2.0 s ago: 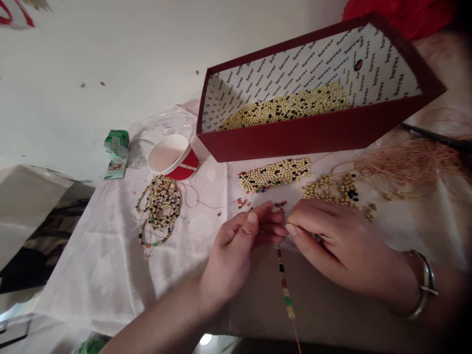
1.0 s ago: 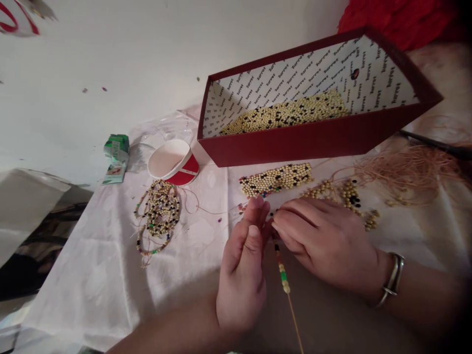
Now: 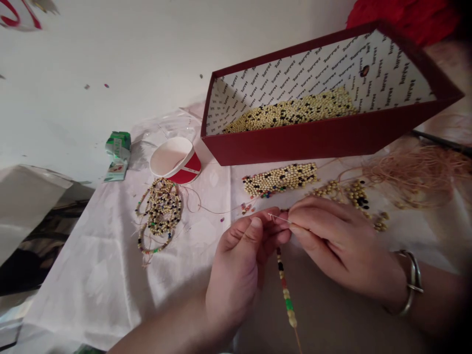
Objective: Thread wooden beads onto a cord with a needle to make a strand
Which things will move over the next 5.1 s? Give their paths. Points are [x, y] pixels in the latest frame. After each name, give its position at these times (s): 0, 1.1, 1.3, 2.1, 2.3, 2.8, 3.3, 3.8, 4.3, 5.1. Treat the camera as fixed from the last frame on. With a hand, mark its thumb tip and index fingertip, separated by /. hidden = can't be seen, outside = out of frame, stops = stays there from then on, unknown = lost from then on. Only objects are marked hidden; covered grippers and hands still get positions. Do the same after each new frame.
cord strung with multicolored beads: [284, 282] [293, 286] [292, 291] [295, 294] [294, 297] [298, 299] [299, 304] [302, 305] [302, 312] [306, 315]
thin metal beading needle: [284, 220] [321, 221] [319, 222] [321, 226] [313, 225] [316, 221] [320, 229] [338, 225] [334, 223] [341, 240]
left hand: [261, 217]/[276, 218] [277, 231]/[283, 236] [280, 235]/[285, 242] [282, 233]/[285, 243] [282, 236]/[287, 247] [284, 236]/[285, 246] [289, 243]/[287, 252] [292, 239]/[287, 250] [294, 240]/[292, 250] [302, 249]/[290, 252]
right hand: [292, 224]/[289, 236] [309, 215]/[325, 248] [308, 214]/[327, 248] [304, 219]/[332, 249] [303, 210]/[329, 245] [324, 206]/[294, 228] [329, 206]/[290, 228] [300, 226]/[301, 242] [298, 222]/[302, 246] [297, 237]/[314, 262]

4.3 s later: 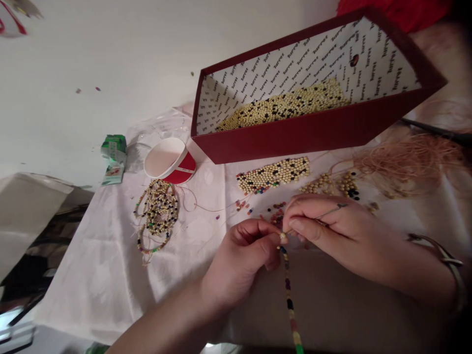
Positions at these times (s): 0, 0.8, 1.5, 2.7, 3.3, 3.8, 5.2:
cord strung with multicolored beads: [290, 303] [293, 305] [292, 303] [297, 303] [276, 307] [323, 298] [274, 305]
thin metal beading needle: [321, 216] [327, 232] [330, 235] [324, 246] [365, 212] [369, 213] [338, 239]
left hand: [283, 235]/[282, 244] [290, 243]/[280, 246] [287, 239]/[281, 250] [280, 247]/[277, 247] [276, 244]/[273, 247] [262, 227]/[265, 224] [276, 233]/[273, 243]
right hand: [286, 217]/[291, 240] [285, 232]/[302, 255] [288, 233]/[300, 254] [282, 244]/[279, 245] [314, 194]/[315, 204] [314, 195]/[313, 206] [290, 227]/[291, 235]

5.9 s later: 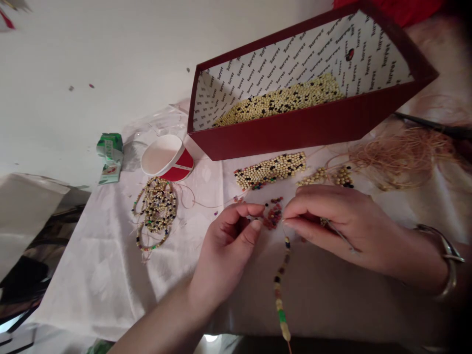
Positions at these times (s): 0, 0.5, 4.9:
cord strung with multicolored beads: [278, 279] [257, 293] [271, 276]
thin metal beading needle: [336, 230] [339, 255] [456, 283]
left hand: [261, 221]/[265, 212] [289, 247]/[281, 238] [209, 261]/[208, 263]
right hand: [287, 220]/[290, 228] [284, 240]/[290, 250] [406, 258]/[372, 240]

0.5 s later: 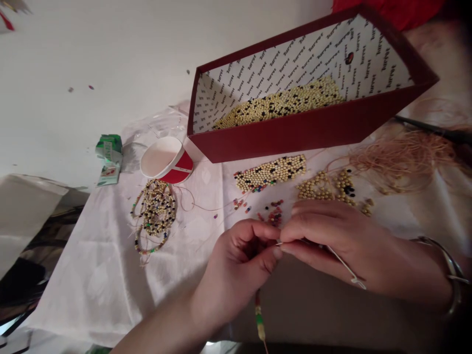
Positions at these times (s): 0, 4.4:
cord strung with multicolored beads: [258, 300] [272, 282]
thin metal beading needle: [341, 262] [461, 291]
left hand: [290, 252]/[282, 243] [209, 267]/[208, 268]
right hand: [285, 246]/[291, 255] [409, 265]/[374, 246]

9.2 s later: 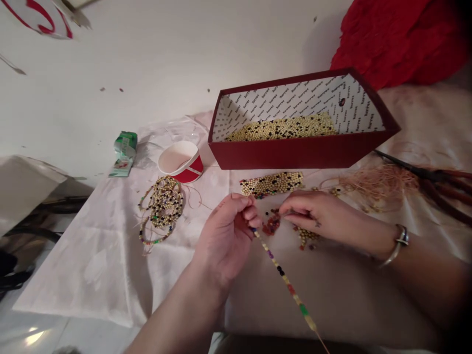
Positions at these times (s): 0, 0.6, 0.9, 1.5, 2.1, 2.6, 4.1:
cord strung with multicolored beads: [280, 270] [280, 257] [275, 265] [279, 259] [282, 263] [285, 265] [295, 271]
thin metal beading needle: [304, 215] [315, 208] [316, 210] hidden hidden hidden [318, 231]
left hand: [251, 198]/[245, 203] [246, 197]/[247, 203] [244, 198]/[246, 201] [245, 201]/[248, 183] [249, 204]/[254, 199] [251, 204]/[256, 201] [279, 210]/[271, 220]
right hand: [285, 214]/[280, 217] [294, 208]/[293, 211] [293, 210]/[292, 212] [280, 221]/[273, 223] [279, 221]/[275, 225] [277, 220]/[276, 224] [282, 218]/[276, 221]

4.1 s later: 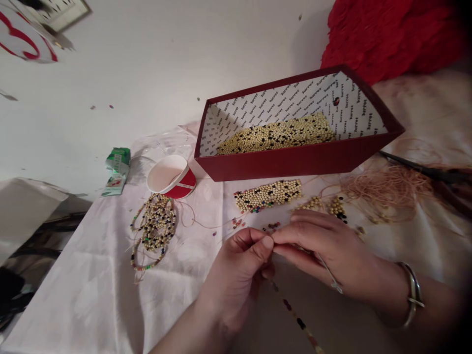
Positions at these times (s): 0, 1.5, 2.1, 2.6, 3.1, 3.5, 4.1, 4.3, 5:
cord strung with multicolored beads: [296, 317] [300, 327] [296, 322] [299, 330] [284, 307] [273, 299] [288, 311] [287, 313] [294, 329]
thin metal beading needle: [322, 261] [320, 254] [317, 250] [318, 266] [301, 246] [296, 245] [304, 254] [305, 256] [300, 244]
left hand: [273, 236]/[267, 246] [274, 234]/[281, 247] [278, 236]/[280, 247] [281, 243]/[280, 264] [263, 232]/[272, 248] [265, 234]/[271, 254] [241, 223]/[273, 224] [245, 225]/[276, 221] [265, 234]/[295, 244]
right hand: [279, 243]/[273, 247] [295, 243]/[289, 249] [291, 239]/[280, 241] [276, 259]/[281, 256] [299, 243]/[303, 255] [298, 244]/[291, 243] [294, 251]/[300, 268] [293, 253]/[295, 270] [303, 244]/[305, 261]

